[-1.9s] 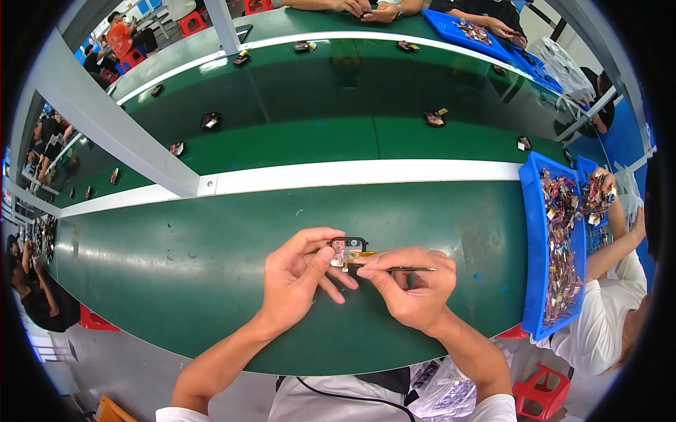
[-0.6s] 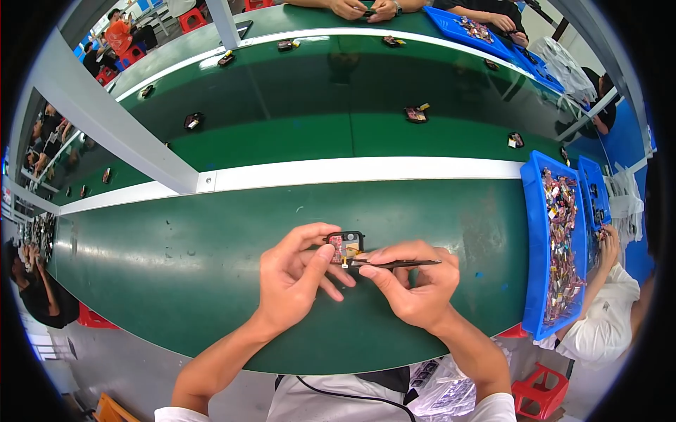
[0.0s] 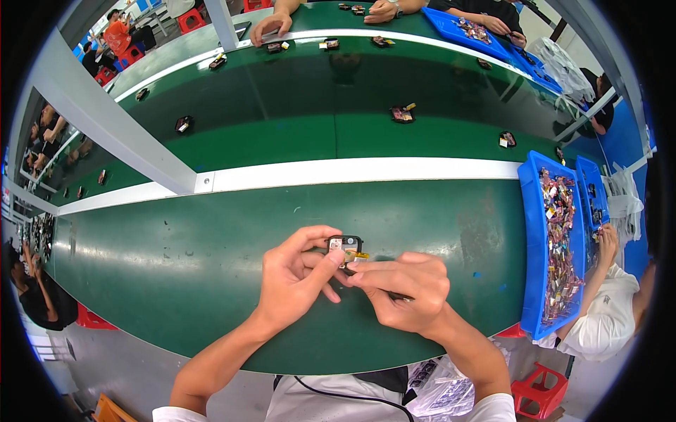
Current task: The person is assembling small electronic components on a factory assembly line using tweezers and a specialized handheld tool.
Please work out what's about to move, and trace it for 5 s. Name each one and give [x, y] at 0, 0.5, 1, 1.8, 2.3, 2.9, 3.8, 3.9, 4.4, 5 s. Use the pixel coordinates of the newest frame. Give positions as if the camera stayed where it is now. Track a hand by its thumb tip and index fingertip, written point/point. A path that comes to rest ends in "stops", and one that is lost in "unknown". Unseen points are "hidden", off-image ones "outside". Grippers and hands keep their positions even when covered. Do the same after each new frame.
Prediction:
black tweezers: [387, 290] [370, 295] [355, 279] [327, 254] [323, 253] [321, 251] [307, 255] [316, 253] [321, 257] [391, 238]
small black electronic module: [344, 252] [343, 251] [291, 208] [274, 101] [199, 126] stops
small black electronic module: [401, 114] [401, 114] [401, 114] [401, 114] [386, 122] [377, 126] [366, 188] [389, 210] [416, 245] [337, 224]
left hand: [335, 252]/[339, 232] [334, 251]/[332, 237] [278, 201]/[275, 194] [277, 107]/[280, 104] [313, 105]/[308, 111] [304, 105]/[301, 105] [251, 157]/[256, 145] [263, 170]/[270, 158] [264, 194]/[271, 188] [322, 228]/[327, 214]
right hand: [363, 273]/[362, 279] [357, 278]/[352, 280] [342, 269]/[349, 266] [325, 256]/[336, 257] [319, 256]/[332, 257] [319, 255]/[331, 257] [304, 260]/[317, 261] [312, 257]/[325, 259] [321, 259]/[332, 259] [367, 244]/[376, 238]

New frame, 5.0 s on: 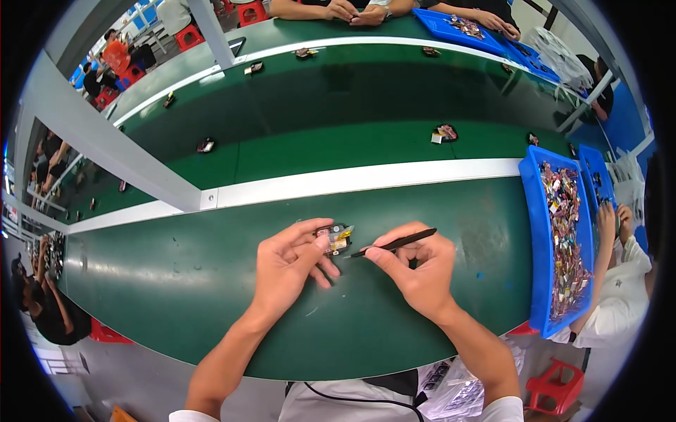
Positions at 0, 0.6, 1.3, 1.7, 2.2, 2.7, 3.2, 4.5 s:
black tweezers: [395, 244] [395, 242] [394, 238] [396, 237] [407, 245] [424, 243] [438, 239] [438, 253]
small black electronic module: [335, 238] [340, 241] [351, 241] [357, 238] [365, 237] [389, 235] [412, 238] [444, 233]
left hand: [326, 238]/[332, 223] [335, 242]/[340, 227] [343, 247]/[347, 227] [347, 245]/[350, 225] [349, 237]/[357, 225] [368, 241]/[373, 221] [384, 240]/[391, 226] [400, 239]/[398, 228]
right hand: [371, 251]/[380, 245] [374, 249]/[382, 239] [380, 245]/[382, 237] [381, 244]/[383, 236] [384, 249]/[389, 246] [401, 249]/[406, 246] [417, 247]/[422, 246] [427, 255]/[433, 252]

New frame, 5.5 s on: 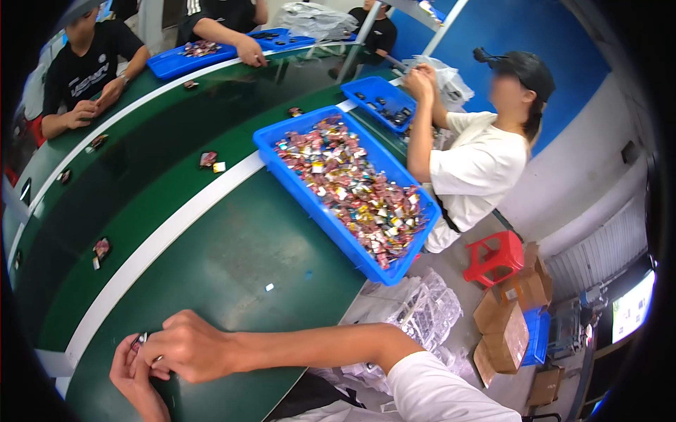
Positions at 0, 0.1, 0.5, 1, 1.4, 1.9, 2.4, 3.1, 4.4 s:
black tweezers: [157, 360] [165, 359] [183, 326] [183, 317] [172, 319] [167, 321] [163, 323] [171, 303] [168, 298]
small black electronic module: [143, 341] [134, 339] [63, 291] [55, 299] stops
small black electronic module: [101, 249] [101, 249] [101, 249] [102, 246] [100, 254] [95, 264] [82, 296] [121, 325] [135, 328]
left hand: [141, 344]/[138, 332] [131, 343]/[126, 330] [73, 281]/[71, 278] [108, 243]/[110, 231] [105, 250]/[102, 239] [91, 257]/[89, 256] [71, 292]/[77, 299] [113, 325]/[116, 317] [129, 332]/[126, 321]
right hand: [164, 355]/[163, 360] [162, 355]/[161, 358] [173, 328]/[172, 328] [172, 320]/[173, 316] [168, 321]/[171, 317] [164, 323]/[167, 320] [162, 327]/[165, 322] [165, 317]/[165, 304] [165, 313]/[167, 299]

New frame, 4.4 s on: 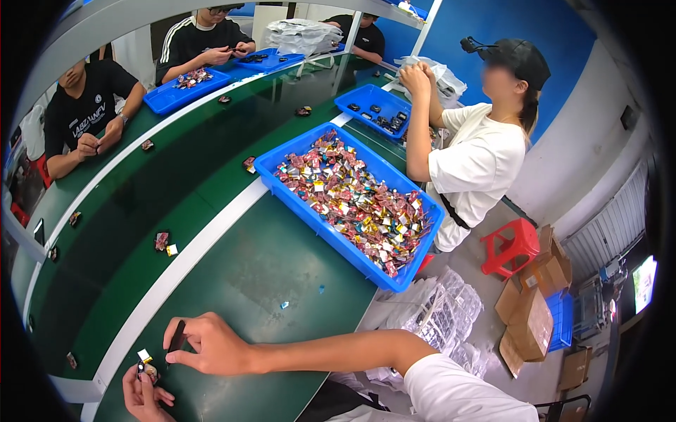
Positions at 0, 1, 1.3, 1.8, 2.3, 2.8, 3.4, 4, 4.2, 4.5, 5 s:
black tweezers: [174, 342] [177, 338] [178, 340] [204, 332] [208, 328] [213, 317] [218, 308] [217, 314] [226, 321] stops
small black electronic module: [148, 372] [158, 359] [162, 363] [170, 367] [167, 364] [175, 355] [175, 350] stops
left hand: [144, 375]/[140, 365] [152, 364]/[148, 352] [158, 366]/[155, 353] [186, 362]/[181, 347] [187, 359]/[183, 345] [194, 351]/[189, 339] unknown
right hand: [173, 356]/[173, 343] [175, 353]/[176, 341] [175, 357]/[177, 348] [196, 350]/[196, 342] [202, 344]/[200, 335] [207, 332]/[207, 324] [213, 323]/[212, 316] [212, 330]/[211, 323] [213, 336]/[216, 332] stops

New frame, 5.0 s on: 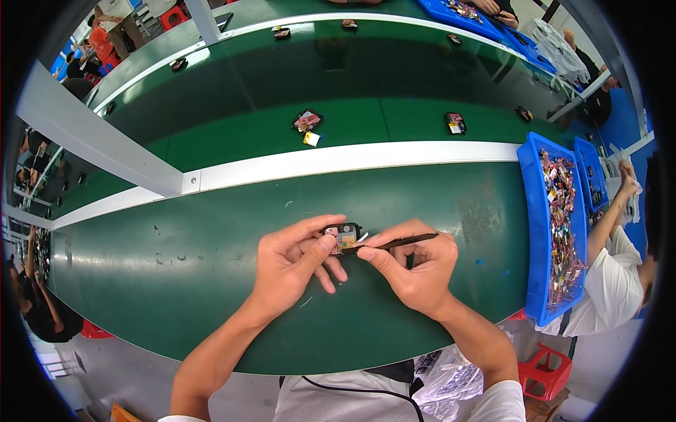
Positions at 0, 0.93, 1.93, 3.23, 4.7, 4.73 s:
black tweezers: [393, 244] [401, 265] [396, 237] [415, 223] [439, 234] [440, 234]
small black electronic module: [341, 238] [363, 233] [210, 111] [176, 129] stops
small black electronic module: [306, 121] [306, 121] [306, 121] [332, 255] [399, 271] [400, 271]
left hand: [329, 236]/[342, 217] [345, 230]/[352, 215] [199, 110]/[187, 107] [327, 229]/[323, 223] [381, 246]/[376, 237] [382, 246]/[377, 236]
right hand: [365, 248]/[373, 246] [377, 259]/[377, 260] [377, 236]/[389, 231] [394, 231]/[402, 220] [419, 245]/[425, 237] [420, 244]/[426, 236]

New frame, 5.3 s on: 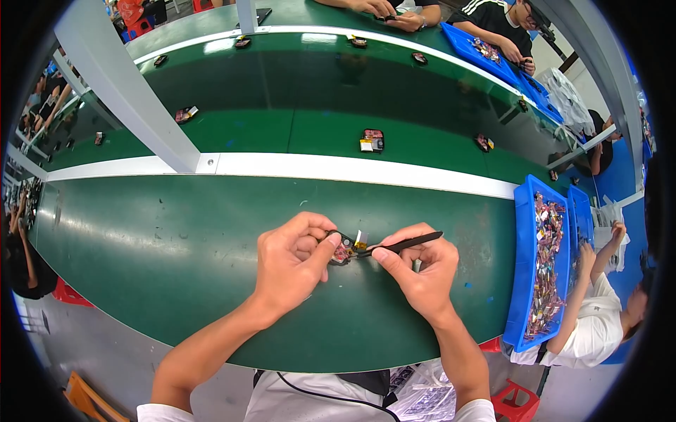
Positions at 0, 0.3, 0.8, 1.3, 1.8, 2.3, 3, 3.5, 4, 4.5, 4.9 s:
black tweezers: [399, 246] [405, 246] [414, 245] [421, 246] [414, 267] [414, 261] [420, 259] [416, 267] [409, 286] [437, 244] [428, 246]
small black electronic module: [340, 249] [350, 250] [362, 252] [380, 252] [382, 247] [387, 245] [390, 243] [398, 246] [407, 254] [402, 140] [407, 140]
left hand: [336, 239]/[333, 233] [343, 241]/[340, 232] [350, 243]/[354, 226] [360, 241]/[366, 230] [357, 237]/[369, 225] [358, 238]/[367, 222] [359, 238]/[368, 221] [363, 239]/[371, 223] [373, 239]/[375, 221] [368, 118]/[354, 115] [283, 124]/[283, 115]
right hand: [378, 249]/[387, 242] [383, 251]/[392, 244] [393, 251]/[400, 244] [401, 253]/[405, 245] [389, 262]/[397, 259] [392, 259]/[401, 254] [397, 258]/[407, 252] [394, 264]/[401, 262] [393, 268]/[394, 272] [420, 234]/[435, 233] [414, 239]/[426, 236]

